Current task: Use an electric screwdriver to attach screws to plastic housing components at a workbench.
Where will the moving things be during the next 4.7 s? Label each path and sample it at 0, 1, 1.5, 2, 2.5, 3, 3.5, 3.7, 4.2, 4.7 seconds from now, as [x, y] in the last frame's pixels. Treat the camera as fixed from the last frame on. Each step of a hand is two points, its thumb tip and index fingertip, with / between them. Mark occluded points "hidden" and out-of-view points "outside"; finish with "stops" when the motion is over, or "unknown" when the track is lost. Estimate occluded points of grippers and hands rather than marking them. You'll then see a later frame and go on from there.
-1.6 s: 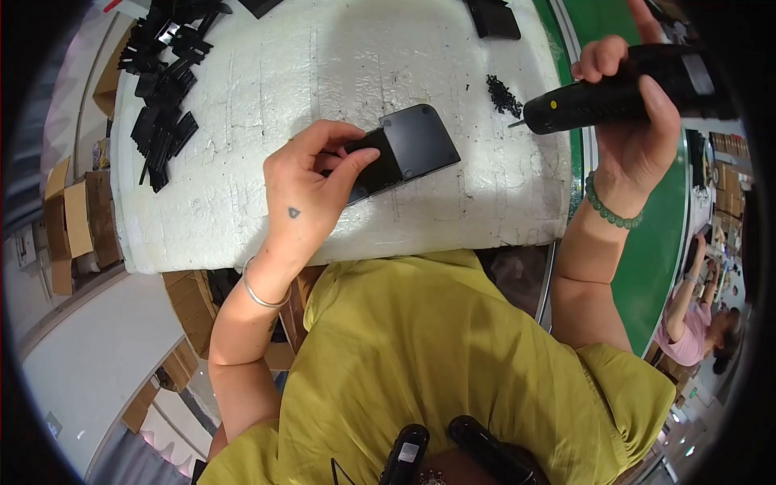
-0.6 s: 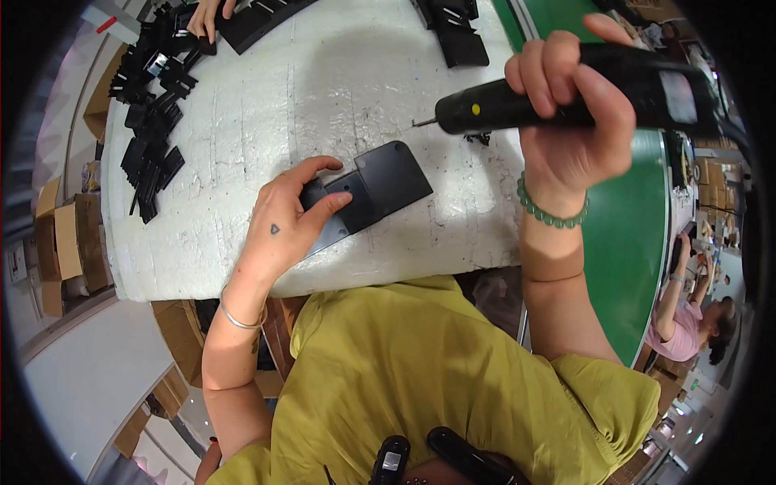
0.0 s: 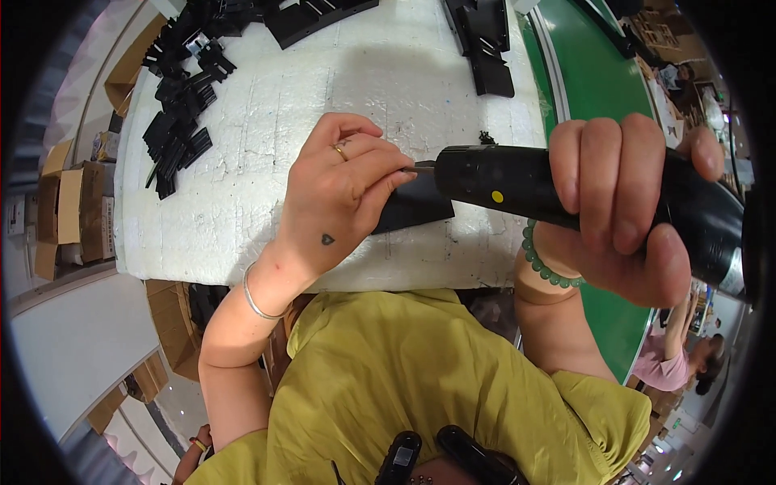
black electric screwdriver: [594, 200] [493, 179] [470, 198] [623, 134] [588, 108] [638, 173] [642, 204] [633, 214] [505, 275] [441, 297]
black plastic housing: [394, 206] [389, 219] [383, 220] [380, 211] [387, 205] [386, 217] [386, 217] [386, 217] [371, 214] [367, 209]
small black plastic cover plate: hidden [379, 197] [379, 193] [362, 206] [369, 197] hidden hidden hidden [368, 211] [371, 204]
left hand: [400, 174]/[402, 163] [394, 202]/[381, 179] [395, 201]/[386, 174] [378, 217]/[371, 186] [393, 194]/[388, 154] [482, 151]/[487, 133] [482, 165]/[483, 153] [463, 166]/[469, 146] [375, 184]/[360, 157] [379, 208]/[366, 181]
right hand: [659, 274]/[722, 134] [418, 176]/[435, 112] [372, 211]/[401, 161] [631, 113]/[632, 82] [569, 86]/[577, 75] [647, 162]/[660, 126] [662, 224]/[690, 176] [643, 237]/[678, 185] [488, 311]/[532, 245] [392, 320]/[441, 265]

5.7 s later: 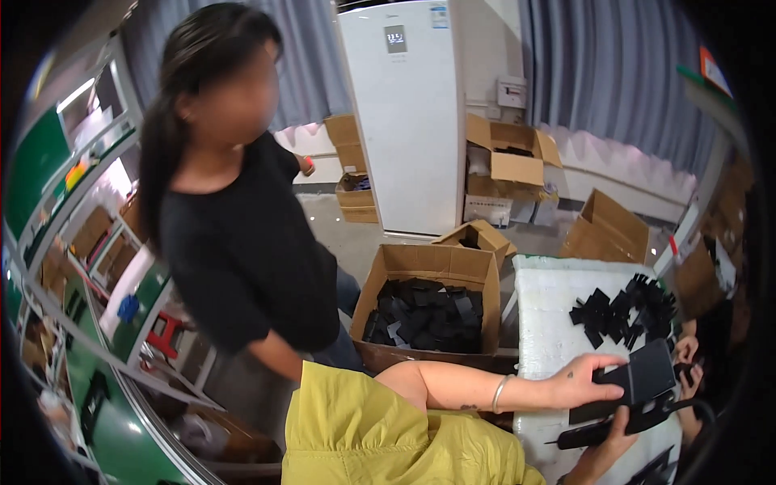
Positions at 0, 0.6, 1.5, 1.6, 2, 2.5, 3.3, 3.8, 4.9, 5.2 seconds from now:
black electric screwdriver: [612, 427] [640, 434] hidden hidden [667, 454] [651, 445] [653, 448] [657, 448] [650, 456] [651, 447]
black plastic housing: [630, 382] [595, 410] [554, 285] stops
black plastic housing: [660, 373] [660, 373] [660, 373] [661, 376] [654, 371] [575, 421] [588, 410] [588, 410] [576, 418] [576, 416]
small black plastic cover plate: hidden hidden hidden hidden hidden hidden hidden [598, 325] [565, 419] [567, 417]
left hand: [617, 385]/[626, 356] [572, 286]/[583, 323] [630, 367]/[649, 348] [639, 380]/[666, 352] [641, 380]/[664, 352] [541, 418]/[583, 408] [593, 435]/[600, 432] [591, 342]/[604, 325] [564, 422]/[579, 423] [567, 419]/[591, 418]
right hand: [625, 405]/[639, 392] [609, 424]/[636, 402] unknown

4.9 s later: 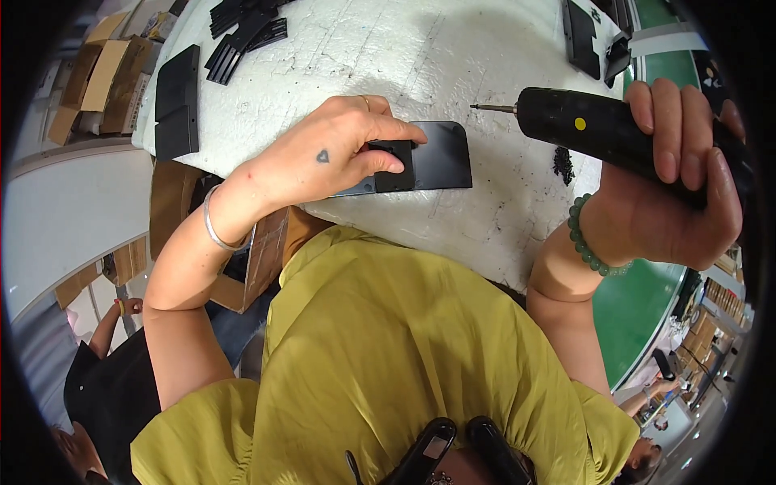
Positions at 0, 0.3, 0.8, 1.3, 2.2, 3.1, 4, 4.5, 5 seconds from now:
black electric screwdriver: [643, 139] [642, 140] [544, 181] [475, 184] [697, 194] [676, 179] [705, 304] [690, 316] [567, 303]
black plastic housing: [398, 160] [396, 160] [389, 176] [393, 179] [433, 169] [436, 175] [436, 175] [436, 175] [438, 169]
small black plastic cover plate: [392, 164] [390, 160] [384, 167] [393, 162] [419, 163] hidden hidden hidden [434, 164]
left hand: [397, 167]/[417, 140] [394, 159]/[424, 116] [398, 167]/[396, 137] [401, 166]/[403, 139] [420, 171]/[432, 134] [550, 141]/[553, 125] [556, 111]/[566, 130] [528, 123]/[540, 135] [443, 165]/[432, 121]

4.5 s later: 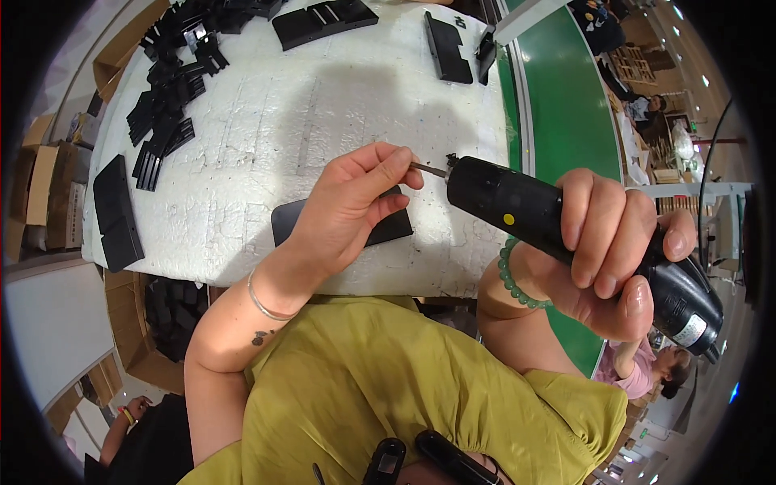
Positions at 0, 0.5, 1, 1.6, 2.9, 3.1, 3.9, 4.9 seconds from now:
black electric screwdriver: [588, 240] [458, 282] [427, 297] [409, 281] [350, 172] [352, 172] [529, 120] [551, 145]
black plastic housing: [342, 222] [349, 218] [352, 219] [353, 215] [143, 187] [130, 206] hidden hidden
black plastic housing: [324, 22] [324, 22] [324, 22] [324, 22] [324, 22] [324, 22] [324, 22] [363, 204]
left hand: [401, 155]/[418, 159] [351, 214]/[331, 179] [357, 222]/[331, 197] [354, 216]/[330, 194] [119, 243]/[124, 238] [112, 244]/[118, 239] [283, 96]/[271, 59] [334, 250]/[340, 176]
right hand: [631, 299]/[680, 244] [442, 322]/[474, 261] [389, 319]/[423, 280] [365, 300]/[403, 255] [311, 183]/[310, 123] [316, 174]/[310, 119] [511, 102]/[487, 60] [541, 125]/[544, 101]

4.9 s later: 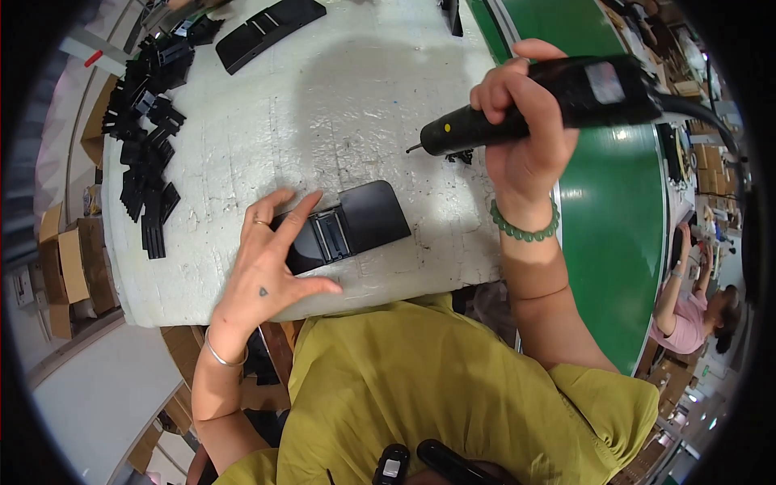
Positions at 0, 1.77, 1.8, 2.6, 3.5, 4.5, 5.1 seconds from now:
black electric screwdriver: [540, 103] [483, 241] [480, 237] [485, 187] [348, 225] [546, 60] [533, 77]
black plastic housing: [339, 229] [258, 299] [258, 299] [316, 258] [324, 254] [288, 254] [308, 264]
small black plastic cover plate: hidden [141, 200] [140, 200] [329, 230] [335, 226] [283, 249] hidden
left hand: [333, 272]/[316, 199] [158, 196]/[147, 186] [156, 197]/[148, 181] [331, 224]/[336, 201] [341, 229]/[333, 203] [289, 254]/[282, 223] [375, 169]/[369, 151]
right hand: [517, 81]/[514, 45] [580, 256]/[628, 47] [593, 261]/[642, 72] [626, 222]/[647, 105] [313, 239]/[281, 178] [514, 12]/outside [495, 57]/[501, 29]

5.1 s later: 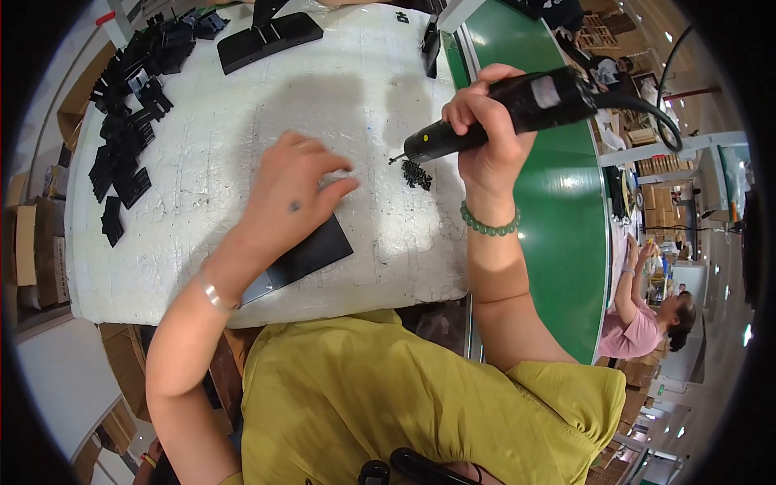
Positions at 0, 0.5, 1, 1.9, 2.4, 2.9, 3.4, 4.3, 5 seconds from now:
black electric screwdriver: [500, 115] [564, 191] [545, 252] [338, 346] [306, 363] [381, 299] [322, 187] [345, 207] [485, 179]
black plastic housing: [293, 261] [293, 261] [293, 261] [288, 254] [291, 253] [216, 210] [248, 208] [82, 281] [85, 266]
black plastic housing: [269, 42] [269, 42] [269, 42] [269, 42] [269, 42] [269, 42] [269, 42] [269, 42] [285, 55]
left hand: [348, 185]/[344, 168] [386, 154]/[390, 158] [339, 175]/[360, 182] [290, 256]/[267, 230] [294, 254]/[270, 232] [221, 222]/[207, 194] [207, 201]/[227, 169] [90, 299]/[89, 293] [271, 82]/[267, 35]
right hand: [472, 96]/[480, 74] [591, 189]/[614, 139] [597, 294]/[648, 237] [326, 361]/[322, 297] [274, 372]/[295, 328] [397, 287]/[388, 192] [280, 200]/[273, 137] [301, 232]/[295, 152] [442, 196]/[453, 131]

